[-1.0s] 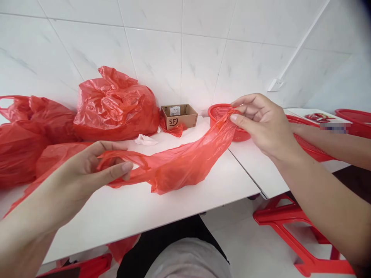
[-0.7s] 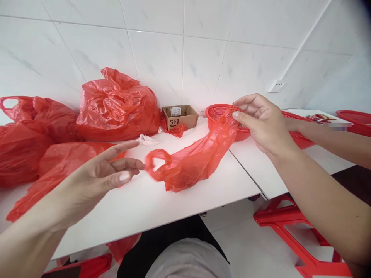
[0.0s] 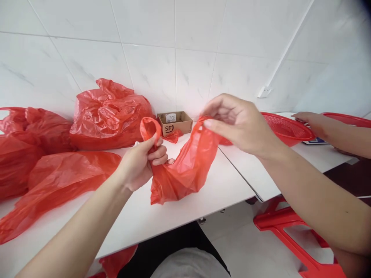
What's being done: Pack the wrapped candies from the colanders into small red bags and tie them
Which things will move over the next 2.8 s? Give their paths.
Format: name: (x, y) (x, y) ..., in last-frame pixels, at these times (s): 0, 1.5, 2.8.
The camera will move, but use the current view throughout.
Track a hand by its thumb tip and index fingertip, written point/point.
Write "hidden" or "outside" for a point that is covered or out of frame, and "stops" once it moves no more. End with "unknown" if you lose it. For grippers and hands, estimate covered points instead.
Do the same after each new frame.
small red plastic bag of candies: (183, 171) (164, 182) (177, 190)
left hand: (163, 140)/(158, 152) (148, 158)/(164, 146) (164, 183)/(165, 191)
right hand: (203, 126)/(200, 121) (166, 157)/(159, 158) (189, 171)/(183, 168)

